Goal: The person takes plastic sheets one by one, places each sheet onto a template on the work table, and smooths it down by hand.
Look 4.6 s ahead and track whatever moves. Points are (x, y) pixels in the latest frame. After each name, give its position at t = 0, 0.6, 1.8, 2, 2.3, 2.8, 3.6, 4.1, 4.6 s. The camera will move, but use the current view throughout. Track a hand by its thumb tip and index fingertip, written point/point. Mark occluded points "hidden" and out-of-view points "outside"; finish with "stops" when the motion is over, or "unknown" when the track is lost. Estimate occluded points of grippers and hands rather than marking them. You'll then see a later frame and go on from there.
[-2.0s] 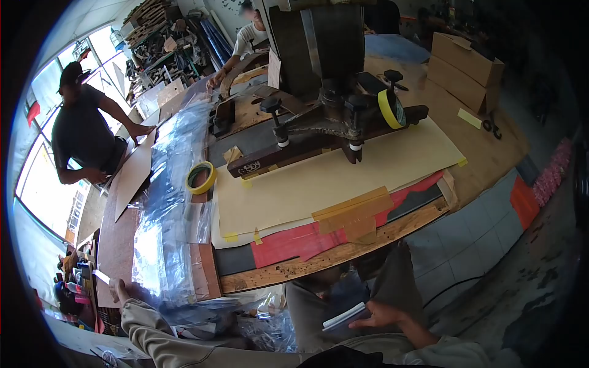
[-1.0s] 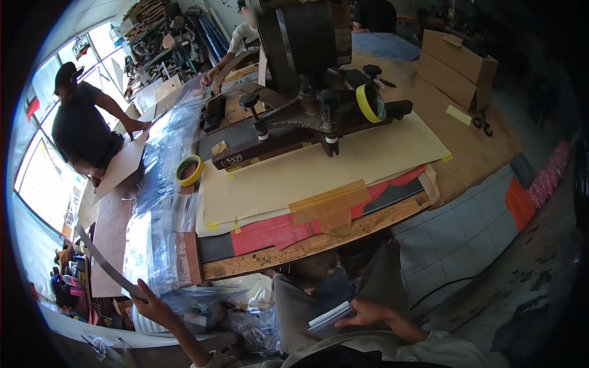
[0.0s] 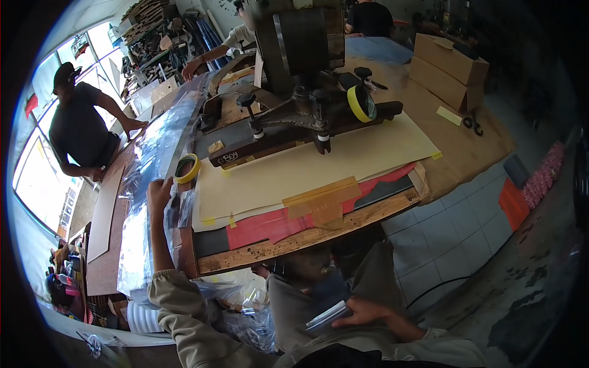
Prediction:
long metal ruler: (183, 140) (185, 137) (138, 128) (129, 126) stops
stack of clear plastic sheets: (328, 304) (326, 304) (319, 301) (318, 296) (317, 292) (338, 273) (315, 286) (333, 278) (301, 272)
left hand: (171, 176)/(168, 185) (167, 174)/(166, 180) (245, 267)/(231, 243) (265, 261)/(258, 245) (267, 243)/(268, 228) (267, 243)/(269, 232) (274, 251)/(271, 236) (293, 278)/(297, 279) (254, 294)/(289, 273)
right hand: (333, 326)/(346, 318) (333, 328)/(344, 318) (326, 320)/(329, 311) (324, 316)/(321, 308) (323, 311)/(323, 303) (344, 285)/(339, 275) (328, 300)/(328, 294) (364, 298)/(347, 291) (359, 338)/(332, 332)

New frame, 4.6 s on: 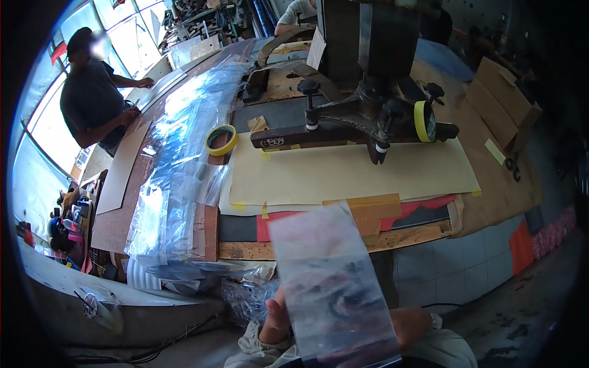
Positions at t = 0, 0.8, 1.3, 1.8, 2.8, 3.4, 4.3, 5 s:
stack of clear plastic sheets: (331, 287) (341, 243) (340, 241) (345, 245) (337, 224) (346, 236) (344, 246) (338, 296)
left hand: (281, 302)/(318, 284) (310, 308)/(337, 280) (318, 288)/(332, 272) (318, 299)/(340, 272) (331, 262)/(336, 257) (340, 274)/(344, 267) (339, 300)/(343, 293) (326, 300)/(331, 296)
right hand: (366, 357)/(344, 348) (354, 284)/(348, 274) (351, 283)/(348, 272) (359, 288)/(353, 274) (373, 245)/(389, 251) (327, 191)/(334, 169) (338, 203)/(342, 198) (339, 278)/(341, 273)

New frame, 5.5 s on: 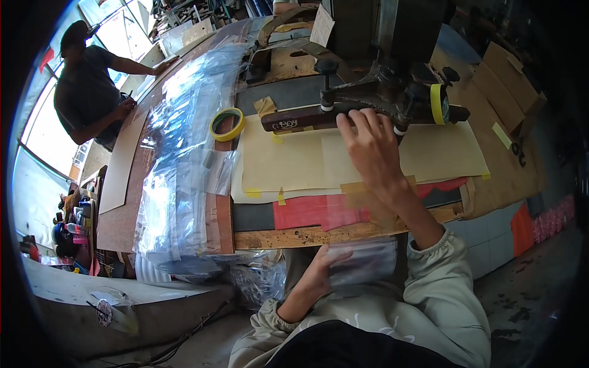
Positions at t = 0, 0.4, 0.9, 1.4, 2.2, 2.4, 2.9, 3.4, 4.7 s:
stack of clear plastic sheets: (361, 263) (367, 257) (358, 260) (359, 238) (359, 233) (358, 232) (358, 230) (359, 236) (359, 236)
left hand: (348, 252)/(358, 243) (351, 249)/(357, 242) (348, 262)/(355, 246) (349, 232)/(348, 230) (343, 224)/(348, 223) (344, 224)/(350, 222) (345, 223)/(352, 222) (348, 227)/(354, 222) (349, 228)/(354, 220)
right hand: (352, 133)/(350, 123) (344, 208)/(355, 177) (337, 196)/(347, 165) (337, 183)/(348, 150) unknown

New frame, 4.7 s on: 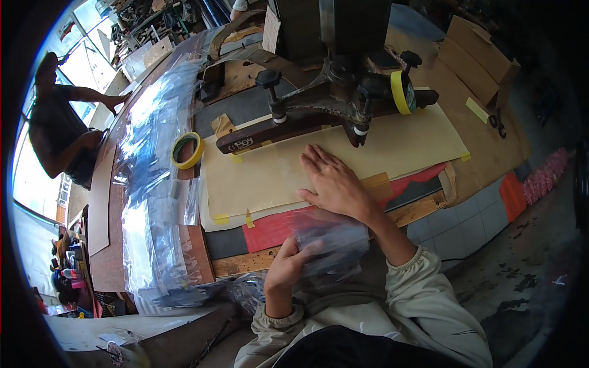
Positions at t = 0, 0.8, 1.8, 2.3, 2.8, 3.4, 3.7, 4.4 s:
right hand: (303, 190)/(309, 154) (302, 190)/(307, 153) (340, 240)/(340, 226) stops

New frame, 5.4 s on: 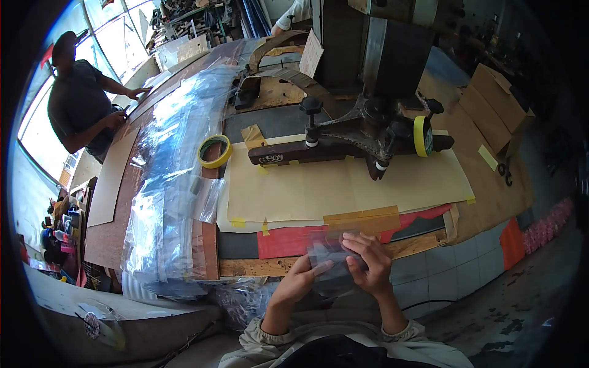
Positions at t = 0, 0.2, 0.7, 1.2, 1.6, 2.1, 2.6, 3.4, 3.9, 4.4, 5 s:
stack of clear plastic sheets: (337, 264) (336, 264) (338, 265) (339, 269) (337, 272) (339, 291) (346, 304) (347, 304) (346, 305) (339, 287) (337, 265)
single clear plastic sheet: hidden hidden hidden (342, 246) (342, 245) (346, 246) (355, 218) (353, 225) (343, 240) (335, 223) (335, 206)
left hand: (330, 264)/(333, 254) (329, 264)/(333, 255) (330, 263)/(333, 255) (321, 260)/(329, 253) (319, 261)/(326, 254) (321, 292)/(327, 285) (333, 308)/(342, 305) (331, 309)/(341, 304) (332, 309)/(341, 302) (321, 283)/(329, 275) (317, 245)/(327, 241)

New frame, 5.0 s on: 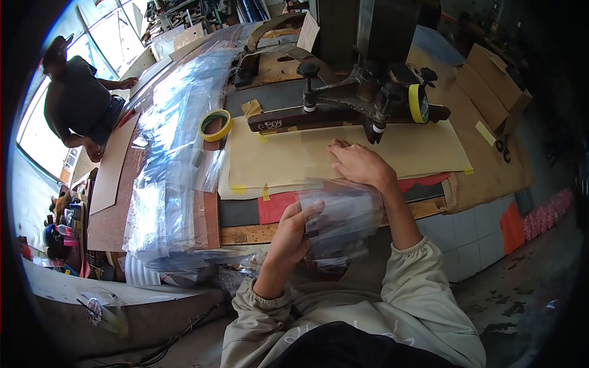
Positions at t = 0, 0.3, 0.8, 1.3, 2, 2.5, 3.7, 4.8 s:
right hand: (336, 164)/(339, 154) (334, 159)/(336, 145) (338, 149)/(334, 138) (327, 159)/(335, 144) (327, 158)/(333, 140) (328, 160)/(333, 139) (328, 158)/(338, 152) (328, 160)/(340, 163)

